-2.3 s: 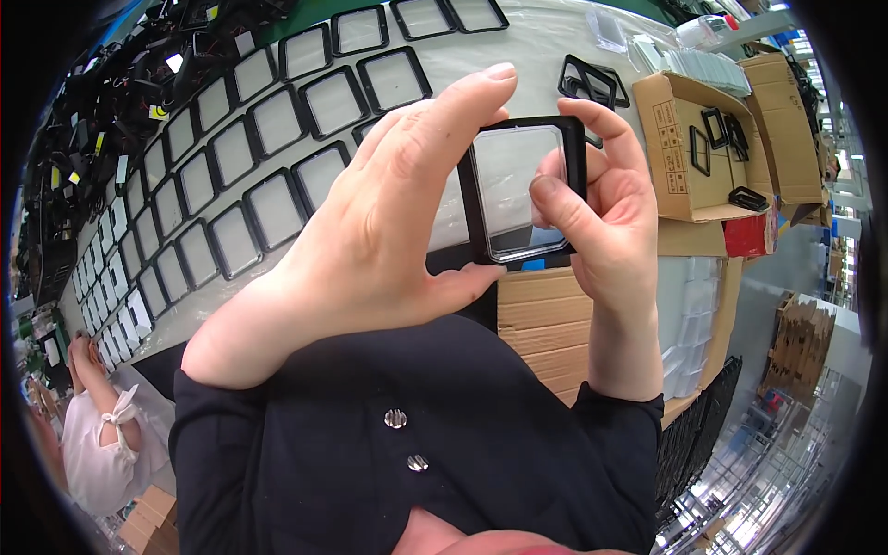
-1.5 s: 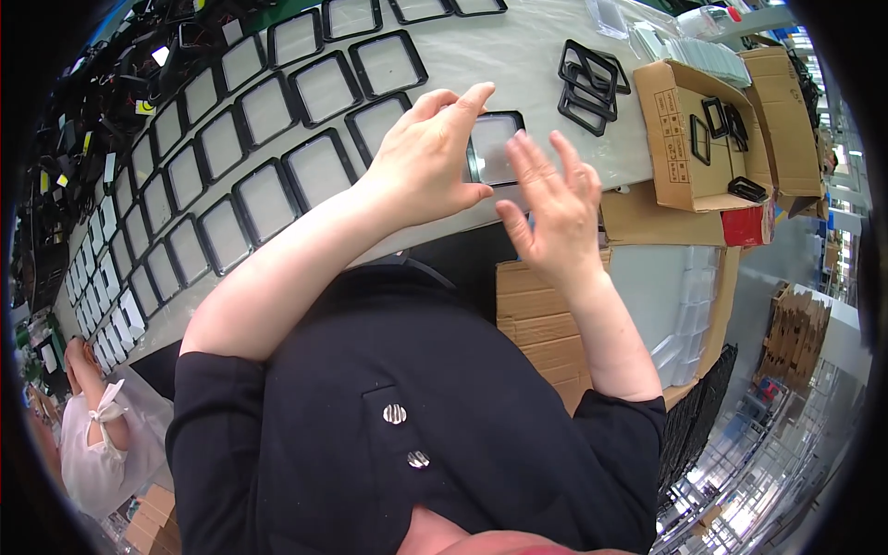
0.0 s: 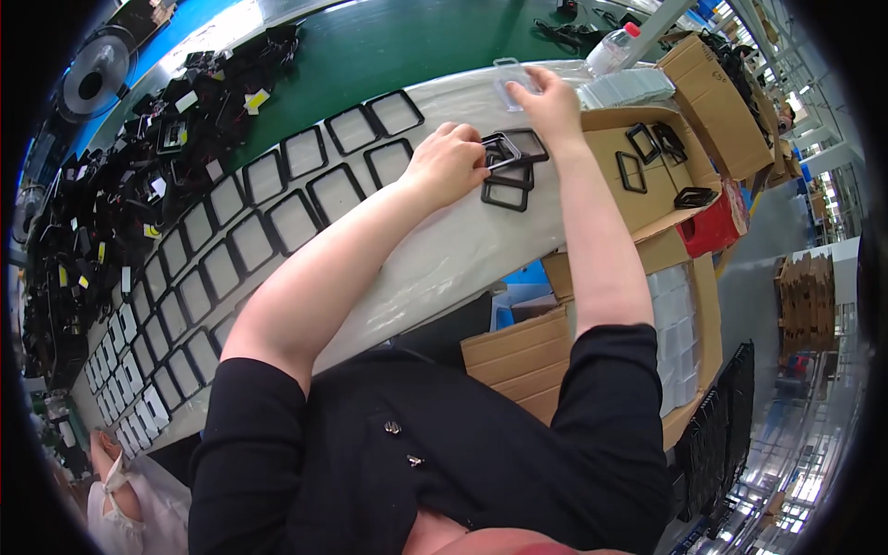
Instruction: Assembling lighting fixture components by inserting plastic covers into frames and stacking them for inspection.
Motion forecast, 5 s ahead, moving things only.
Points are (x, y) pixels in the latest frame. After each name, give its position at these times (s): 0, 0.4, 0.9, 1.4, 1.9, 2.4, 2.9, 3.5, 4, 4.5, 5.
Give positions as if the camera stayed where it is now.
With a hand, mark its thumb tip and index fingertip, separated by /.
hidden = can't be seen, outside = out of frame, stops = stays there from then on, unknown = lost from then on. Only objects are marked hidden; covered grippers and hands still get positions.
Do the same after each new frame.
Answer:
black rectangular frame: (497, 150) (470, 221) (465, 235) (465, 254) (453, 275) (422, 234) (420, 226) (394, 228) (390, 227) stops
clear plastic cover: (515, 83) (520, 221) (486, 235) (468, 250) (458, 274) (425, 232) (422, 225) (395, 228) (391, 227) stops
black rectangular frame: (524, 144) (524, 144) (524, 144) (524, 144) (524, 144) (524, 144) (524, 144) (524, 132) (434, 203) (366, 211) (374, 214)
clear plastic cover: hidden hidden hidden hidden hidden hidden hidden hidden hidden (522, 93) (366, 220)
left hand: (483, 176)/(475, 169) (462, 257)/(476, 215) (452, 264)/(455, 218) (452, 297)/(448, 195) (447, 326)/(426, 215) (429, 266)/(405, 195) (417, 260)/(409, 220) (397, 245)/(391, 201) (417, 252)/(418, 194) (369, 256)/(332, 172) (396, 258)/(334, 163)
right hand: (509, 86)/(528, 71) (522, 237)/(532, 215) (480, 250)/(503, 223) (473, 241)/(494, 195) (456, 270)/(484, 198) (443, 262)/(455, 218) (423, 262)/(435, 228) (514, 140)/(524, 145) (453, 145)/(441, 174) (549, 102)/(548, 104) (393, 246)/(381, 208)

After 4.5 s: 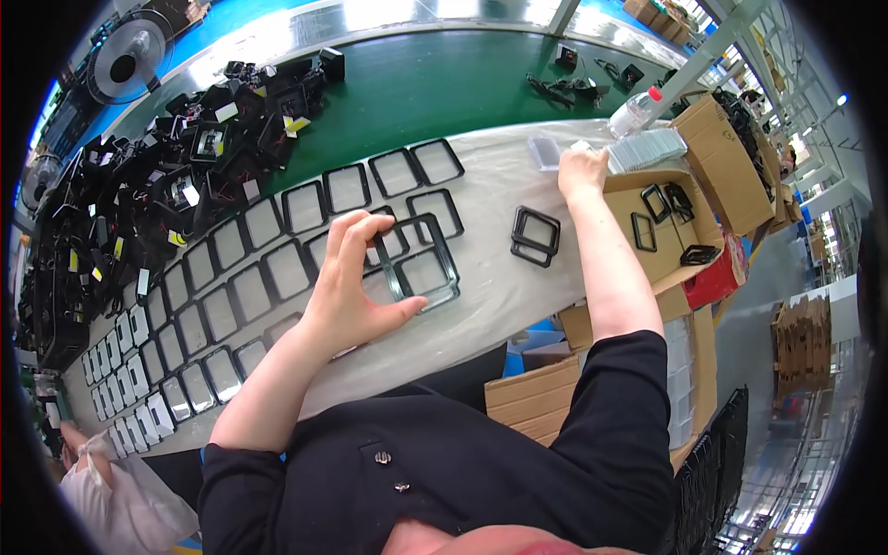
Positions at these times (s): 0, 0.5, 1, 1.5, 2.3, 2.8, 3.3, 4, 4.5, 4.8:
black rectangular frame: (418, 259) (425, 266) (440, 313) (469, 327) (496, 318) (493, 311) (488, 305) (498, 335) (495, 246) (474, 258)
clear plastic cover: (549, 151) (408, 277) (442, 322) (468, 331) (496, 319) (493, 311) (489, 305) (498, 336) (494, 246) (474, 258)
left hand: (413, 300)/(390, 219) (441, 305)/(394, 211) (447, 362)/(403, 260) (464, 374)/(444, 285) (486, 347)/(489, 281) (479, 340)/(487, 281) (473, 343)/(476, 305) (483, 379)/(477, 324) (414, 357)/(393, 291) (327, 346)/(299, 305)
right hand: (574, 162)/(572, 164) (443, 295)/(436, 259) (443, 302)/(444, 231) (467, 317)/(474, 244) (489, 313)/(513, 268) (478, 350)/(493, 304) (474, 348)/(488, 296) (511, 353)/(519, 326) (516, 246)/(520, 241) (493, 257)/(501, 248)

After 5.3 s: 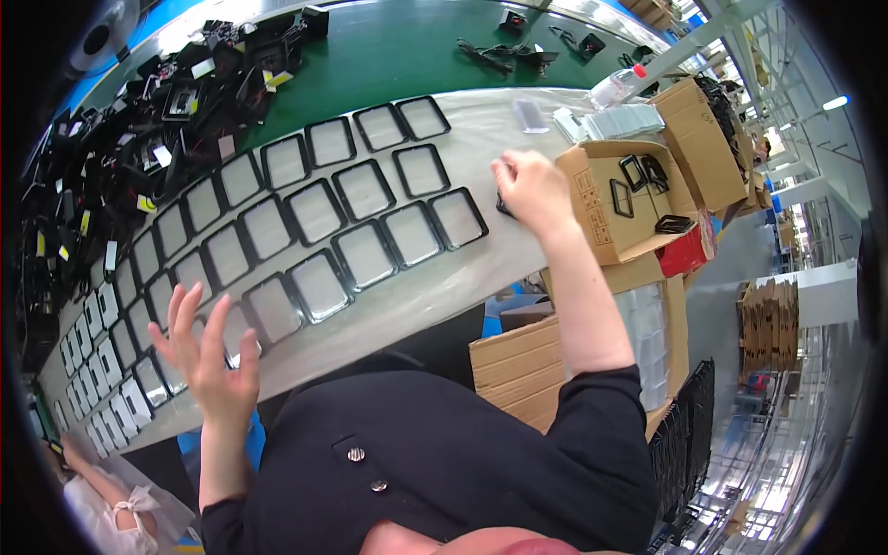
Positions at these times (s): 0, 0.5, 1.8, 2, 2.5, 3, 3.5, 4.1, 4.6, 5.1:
stack of white reflectors: (572, 123) (575, 122) (160, 411) (145, 455) (137, 474) (137, 477) (151, 479) (149, 475) (143, 453) (141, 454)
white reflector: hidden hidden hidden hidden hidden hidden hidden (126, 379) (127, 345) (130, 345)
left hand: (244, 332)/(224, 299) (197, 361)/(182, 345) (191, 391)/(155, 315) (141, 427)/(138, 359) (120, 456)/(135, 390) (127, 468)/(130, 397) (137, 449)/(150, 387) (147, 463)/(153, 411) (140, 456)/(152, 403) (135, 460)/(151, 406)
right hand: (496, 164)/(507, 162) (582, 130)/(585, 121) (200, 385)/(216, 362) (198, 442)/(166, 408) (193, 469)/(154, 457) (194, 467)/(151, 453) (212, 470)/(171, 460) (133, 381)/(134, 373) (128, 346)/(133, 334) (131, 347)/(133, 334)

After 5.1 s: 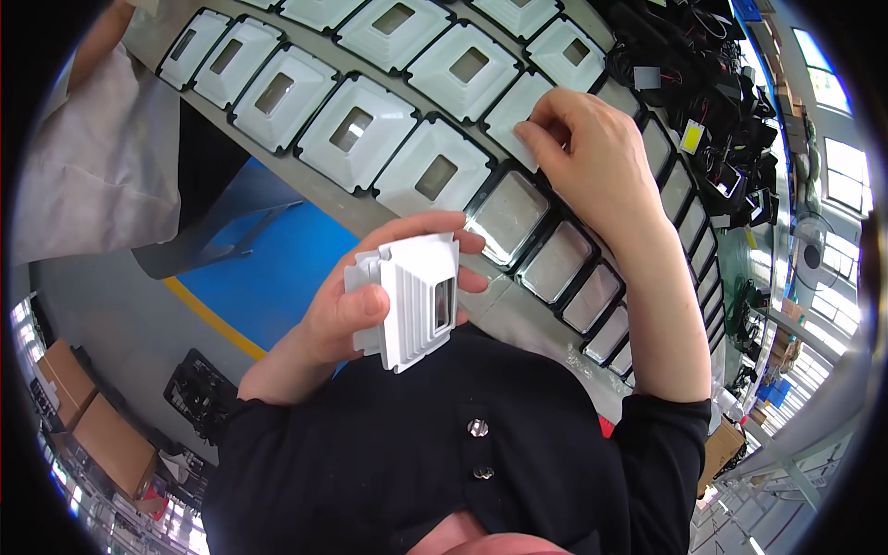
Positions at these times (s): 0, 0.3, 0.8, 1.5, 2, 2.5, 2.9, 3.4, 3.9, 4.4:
stack of white reflectors: (409, 300) (424, 299) (449, 331) (479, 345) (484, 352) (492, 359) (490, 356) (471, 347) (406, 328) (409, 312)
white reflector: hidden hidden hidden hidden hidden hidden (526, 355) (527, 329) (539, 273) (516, 228)
left hand: (380, 294)/(459, 215) (381, 281)/(473, 199) (417, 306)/(497, 232) (506, 364)/(508, 240) (510, 379)/(509, 248) (519, 389)/(516, 258) (506, 376)/(515, 262) (457, 357)/(482, 275) (382, 325)/(416, 244) (393, 305)/(424, 238)
right hand: (534, 129)/(549, 125) (496, 317)/(512, 268) (486, 377)/(501, 345) (491, 386)/(530, 344) (507, 384)/(533, 359) (511, 389)/(536, 364) (513, 386)/(538, 364) (539, 360)/(549, 334) (556, 293)/(560, 288) (550, 240)/(556, 229)

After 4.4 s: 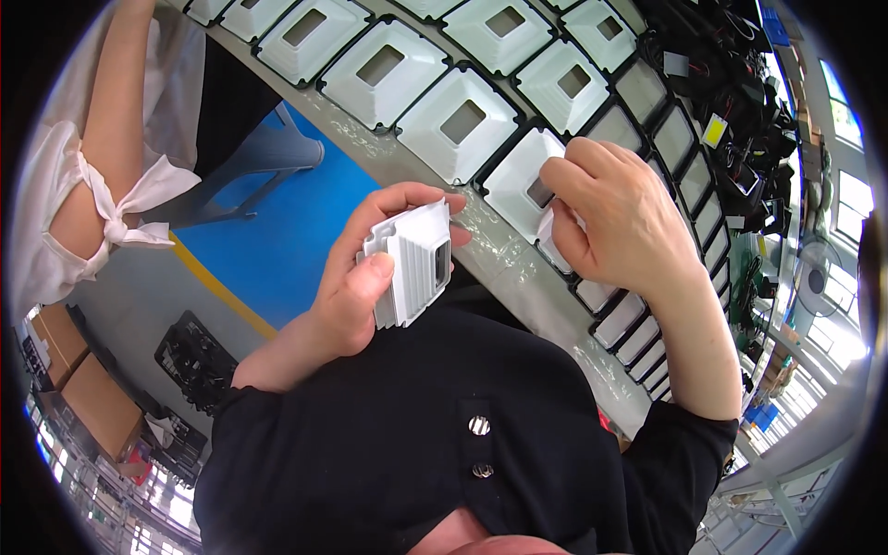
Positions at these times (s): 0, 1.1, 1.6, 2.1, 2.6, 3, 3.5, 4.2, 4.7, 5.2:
stack of white reflectors: (411, 264) (428, 289) (473, 305) (474, 314) (470, 306) (451, 289) (432, 245) (499, 330) (491, 314) (493, 286)
white reflector: hidden hidden hidden (520, 340) (570, 337) (710, 274) (649, 96) (696, 176) (621, 201) (596, 178)
black fixture with tagged cable: (676, 61) (676, 61) (676, 61) (676, 61) (676, 61) (676, 61) (676, 61) (676, 61) (663, 46) (646, 39)
left hand: (394, 252)/(434, 190) (422, 297)/(438, 182) (484, 318)/(496, 215) (481, 322)/(497, 220) (478, 298)/(499, 216) (447, 281)/(472, 198) (410, 250)/(449, 179) (437, 339)/(537, 203) (478, 298)/(535, 224) (461, 266)/(523, 193)
right hand: (566, 205)/(573, 193) (499, 337)/(488, 285) (511, 333)/(508, 295) (492, 353)/(523, 303) (542, 355)/(546, 304) (691, 268)/(679, 255) (648, 111)/(659, 113) (633, 209)/(670, 196) (667, 55)/(656, 22) (666, 40)/(652, 6)

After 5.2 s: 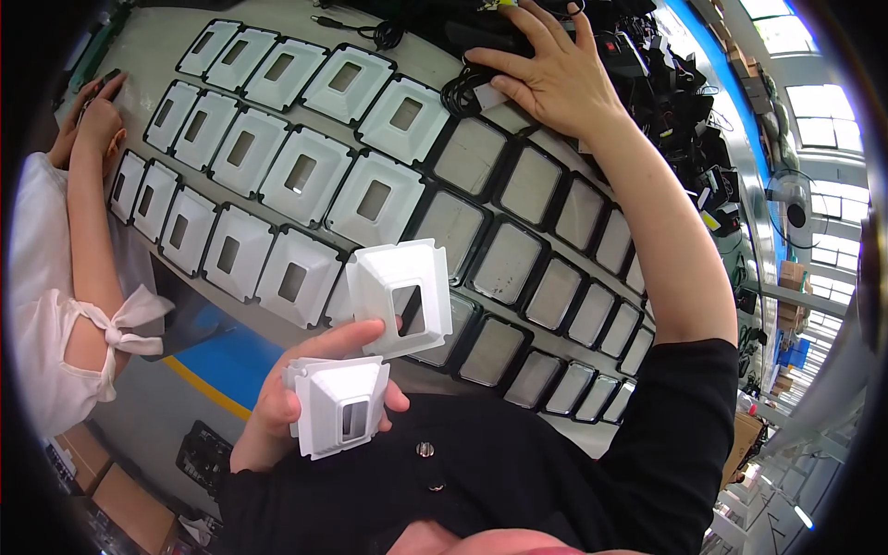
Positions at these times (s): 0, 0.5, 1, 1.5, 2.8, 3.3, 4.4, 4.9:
stack of white reflectors: (339, 405) (344, 413) (339, 409) (358, 401) (345, 371) (348, 363) (334, 375) (314, 345)
white reflector: (400, 298) (403, 306) (398, 298) (404, 291) (470, 149) stops
white reflector: hidden hidden hidden hidden hidden hidden (488, 334) (449, 242)
black fixture with tagged cable: (486, 86) (485, 73) (483, 62) (470, 69) stops
left hand: (293, 404)/(370, 314) (293, 414)/(378, 328) (292, 410)/(374, 320) (324, 407)/(390, 306) (303, 376)/(397, 318) (302, 367)/(367, 270) (332, 386)/(325, 300) (300, 366)/(316, 276)
right hand: (505, 77)/(482, 44) (495, 76)/(481, 40) (481, 73)/(478, 33) (522, 147)/(491, 116) (478, 167)/(486, 159) (425, 404)/(395, 369) (504, 342)/(491, 334) (485, 249)/(478, 240)

